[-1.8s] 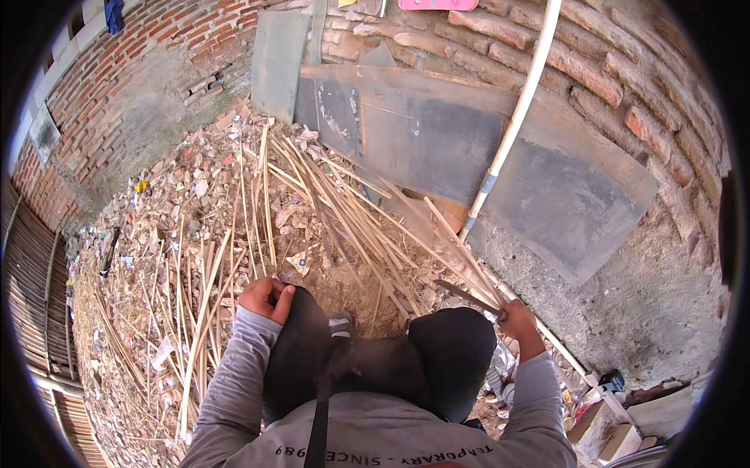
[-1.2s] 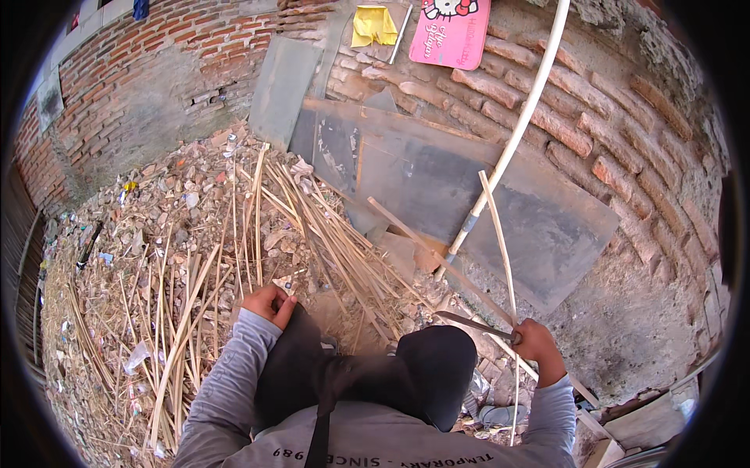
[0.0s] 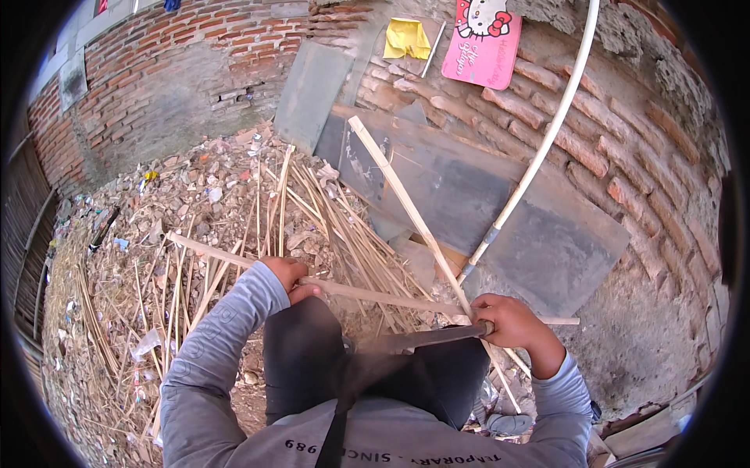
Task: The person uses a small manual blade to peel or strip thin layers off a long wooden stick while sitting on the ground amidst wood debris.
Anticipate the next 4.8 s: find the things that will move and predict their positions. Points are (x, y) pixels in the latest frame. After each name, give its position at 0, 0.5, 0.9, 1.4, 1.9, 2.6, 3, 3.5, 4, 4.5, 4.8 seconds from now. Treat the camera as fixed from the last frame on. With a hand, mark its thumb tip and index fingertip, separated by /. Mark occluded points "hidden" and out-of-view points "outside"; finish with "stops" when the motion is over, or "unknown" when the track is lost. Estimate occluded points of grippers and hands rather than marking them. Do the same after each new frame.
long metal knife: (428, 338) (417, 248) (366, 254) (339, 284) (333, 291) (355, 269) (374, 250) (350, 273) (340, 280) (352, 265) (329, 297)
long thin bamboo strip: (373, 296) (278, 322) (330, 292) (342, 274) (349, 276) (322, 296) (328, 294) (342, 294) (345, 290) stops
pale bamboo strip: (443, 264) (461, 317) stops
left hand: (318, 291)/(298, 278) (266, 337)/(242, 338) (242, 376)/(234, 378) (266, 360)/(256, 361) (271, 364)/(259, 372) (225, 384)/(217, 390) (236, 384)/(229, 391) (254, 379)/(243, 386) (261, 375)/(249, 383) (264, 372)/(255, 377) (274, 367)/(263, 373)
right hand: (482, 336)/(479, 323) (443, 284)/(450, 274) (390, 292)/(401, 285) (381, 308)/(386, 300) (380, 312)/(380, 304) (394, 296)/(398, 288) (397, 288)/(405, 281) (386, 305)/(390, 296) (377, 311)/(381, 302) (382, 303)/(387, 294) (370, 315)/(375, 302)

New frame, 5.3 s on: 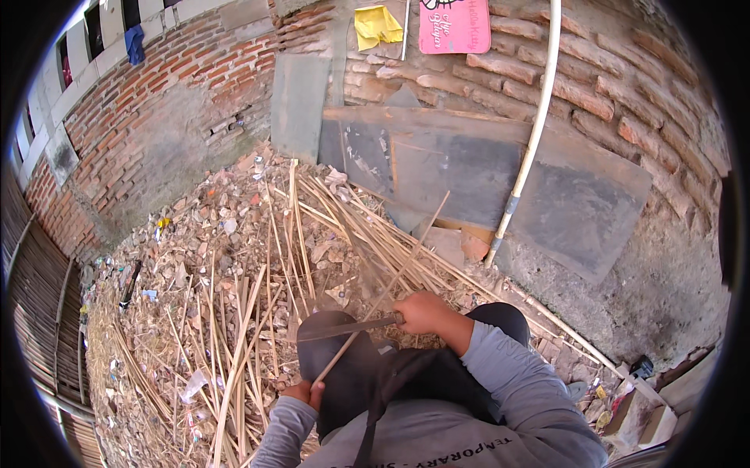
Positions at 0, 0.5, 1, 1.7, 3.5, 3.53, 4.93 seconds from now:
long metal knife: (350, 328) (352, 313) (353, 309) (359, 292) (366, 282) (374, 273) (361, 287)
long thin bamboo strip: (377, 304) (376, 312) (376, 305) (377, 299) (381, 289) stops
right hand: (401, 326)/(404, 314) (403, 321)/(404, 310) (404, 319)/(404, 310) (407, 310)/(409, 303) (413, 300)/(416, 295) (414, 299)/(417, 293) (404, 311)/(408, 303)

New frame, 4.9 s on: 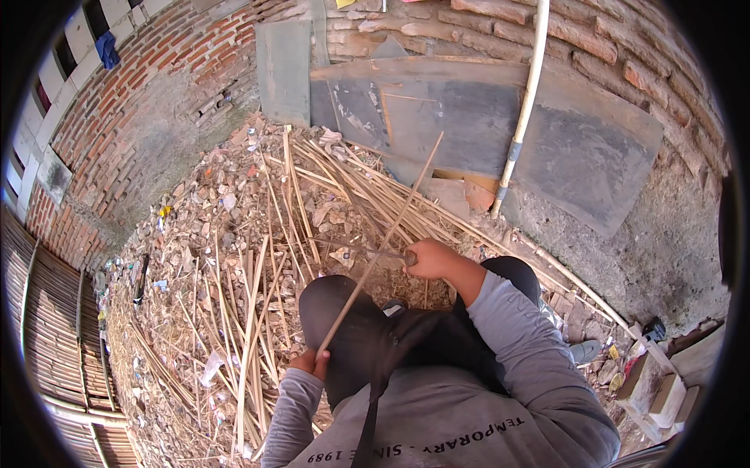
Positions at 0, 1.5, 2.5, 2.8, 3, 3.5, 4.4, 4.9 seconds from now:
long metal knife: (361, 248) (358, 253) (357, 253) (358, 252) (359, 252) (366, 235) (368, 241) (373, 231)
right hand: (407, 271)/(412, 261) (406, 272)/(410, 262) (404, 272)/(410, 261) (404, 273)/(409, 262) (403, 272)/(408, 259) (416, 260)/(416, 250) (409, 263)/(417, 254) (416, 260)/(417, 247)

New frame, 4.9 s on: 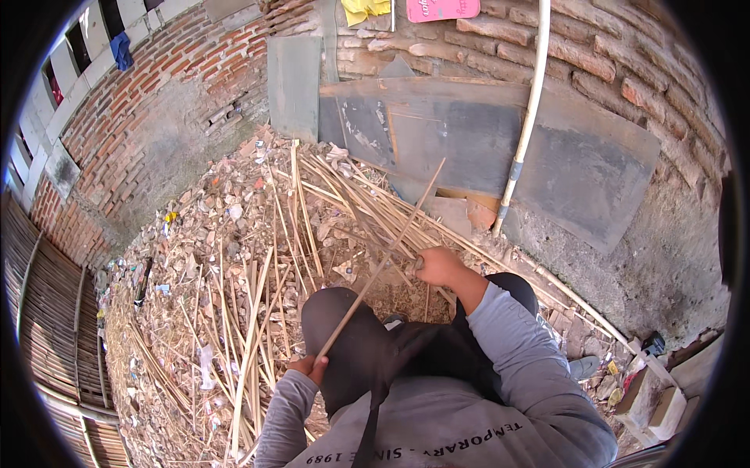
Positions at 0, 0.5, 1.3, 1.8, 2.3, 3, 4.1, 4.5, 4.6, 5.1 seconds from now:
long metal knife: (377, 246) (379, 233) (374, 246) (363, 268) (358, 270) (372, 247) (365, 257) (354, 283) (352, 285) (365, 257)
right hand: (418, 275)/(420, 262) (419, 269)/(420, 260) (412, 274)/(419, 264) (410, 277)/(416, 266) (407, 282)/(412, 271) (417, 271)/(416, 264) (412, 277)/(413, 270) (408, 291)/(406, 282) (409, 290)/(407, 284) (409, 279)/(412, 271)

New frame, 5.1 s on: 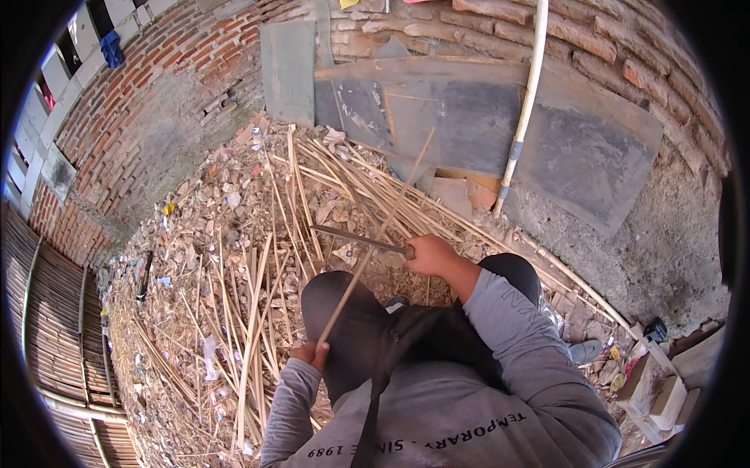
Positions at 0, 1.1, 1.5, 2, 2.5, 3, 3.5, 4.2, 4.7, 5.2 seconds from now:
long metal knife: (363, 240) (354, 268) (366, 244) (372, 227) (369, 235) (369, 233) (365, 233) (357, 255) (372, 225) (372, 226)

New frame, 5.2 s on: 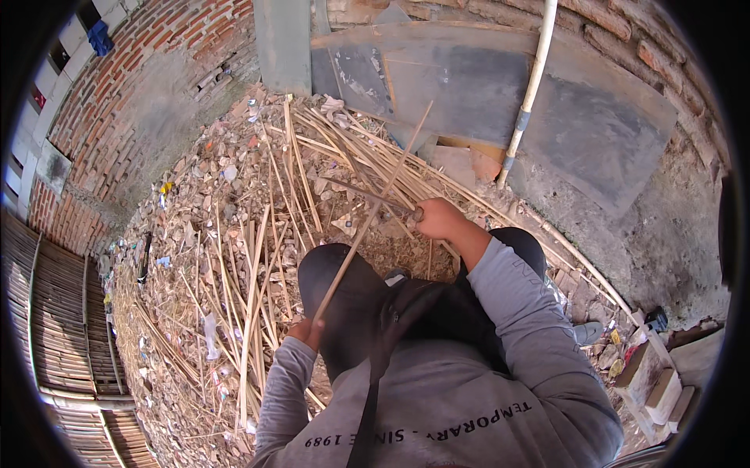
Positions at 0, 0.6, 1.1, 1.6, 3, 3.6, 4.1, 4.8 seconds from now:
long metal knife: (370, 195) (366, 205) (363, 207) (356, 225) (377, 196) (378, 190) (366, 206) (351, 237)
right hand: (417, 228)/(419, 219) (413, 234)/(415, 223) (416, 230)/(414, 223) (411, 239)/(410, 229) (417, 230)/(415, 218) (414, 226)/(419, 216) (411, 234)/(416, 222) (405, 250)/(409, 239)

